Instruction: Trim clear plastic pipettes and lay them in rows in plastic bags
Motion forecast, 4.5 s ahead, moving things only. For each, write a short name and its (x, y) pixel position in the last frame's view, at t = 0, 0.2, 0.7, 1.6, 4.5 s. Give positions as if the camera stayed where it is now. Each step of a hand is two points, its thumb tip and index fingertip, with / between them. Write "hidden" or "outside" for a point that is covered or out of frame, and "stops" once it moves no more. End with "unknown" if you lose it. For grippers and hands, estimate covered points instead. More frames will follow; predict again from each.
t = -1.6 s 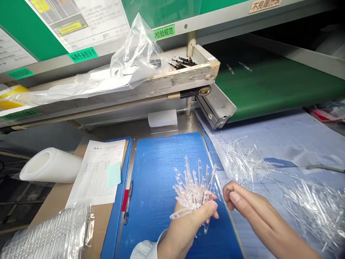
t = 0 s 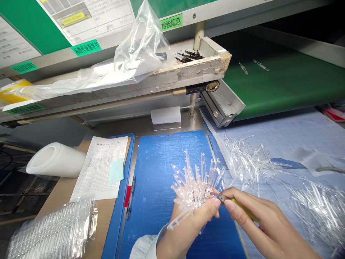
bunch of clear plastic pipettes: (196, 191) (196, 191) (196, 192) (196, 192) (201, 204)
yellow and black utility knife: (241, 208) (242, 208) (243, 208) (242, 212) (273, 220)
left hand: (216, 198)/(219, 212) (216, 200)/(220, 207) (216, 198)/(216, 208) (213, 198)/(213, 209) (231, 218)/(225, 204)
right hand: (224, 206)/(222, 217) (224, 206)/(222, 216) (225, 205)/(222, 215) (223, 206)/(221, 220) (235, 211)/(238, 221)

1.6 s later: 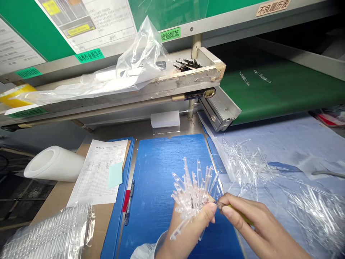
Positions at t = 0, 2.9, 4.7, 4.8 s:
bunch of clear plastic pipettes: (194, 196) (200, 208) (198, 212) (198, 210)
yellow and black utility knife: (239, 215) (266, 222) (256, 232) (256, 231)
left hand: (211, 202)/(212, 212) (227, 221)/(222, 207) (226, 230)/(225, 227) (223, 227)/(220, 222)
right hand: (221, 210)/(219, 224) (231, 214)/(235, 223) (238, 230)/(238, 249) (236, 230)/(236, 245)

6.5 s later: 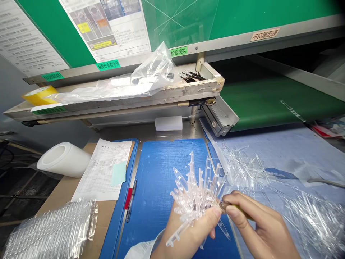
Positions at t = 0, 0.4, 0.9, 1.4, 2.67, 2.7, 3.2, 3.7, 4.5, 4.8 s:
bunch of clear plastic pipettes: (196, 199) (196, 209) (194, 195) (192, 193) hidden hidden hidden (192, 189) (189, 193) (192, 196)
yellow and black utility knife: (240, 212) (253, 205) (269, 198) (239, 198) outside outside outside (231, 199) (226, 193) (246, 200)
clear plastic pipette: hidden hidden hidden hidden hidden hidden hidden (216, 199) (206, 200) hidden
left hand: (218, 206)/(222, 223) (224, 221)/(224, 223) (217, 206)/(222, 218) (215, 205)/(221, 217) unknown
right hand: (227, 207)/(224, 216) (254, 183)/(250, 189) (244, 183)/(247, 187) (233, 197)/(229, 202) (330, 137)/(328, 142) outside outside/(338, 126) (216, 180)/(214, 192) (223, 192)/(220, 205) (224, 187)/(219, 183)

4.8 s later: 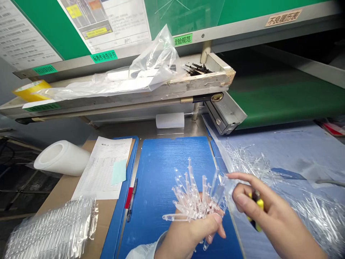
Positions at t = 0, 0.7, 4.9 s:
bunch of clear plastic pipettes: (196, 201) (188, 189) (196, 209)
yellow and black utility knife: (258, 209) (237, 226) hidden
left hand: (222, 213)/(223, 219) (209, 192)/(209, 193) (227, 224)/(212, 212)
right hand: (232, 193)/(226, 187) (227, 216)/(217, 207) unknown

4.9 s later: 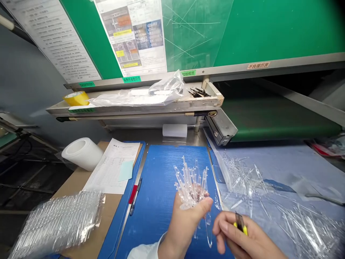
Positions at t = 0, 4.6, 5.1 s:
yellow and black utility knife: hidden (240, 181) (257, 217)

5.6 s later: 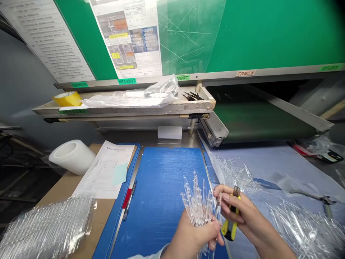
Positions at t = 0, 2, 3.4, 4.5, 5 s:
bunch of clear plastic pipettes: (198, 207) (191, 223) hidden (189, 200) (187, 199)
yellow and black utility knife: (232, 213) (267, 198) (256, 167) (226, 220) (223, 219)
left hand: (224, 221)/(219, 226) (216, 239)/(210, 239) unknown
right hand: (220, 192)/(214, 196) (255, 204)/(251, 211) (244, 168)/(247, 175) (214, 218)/(212, 231) (211, 215)/(210, 229)

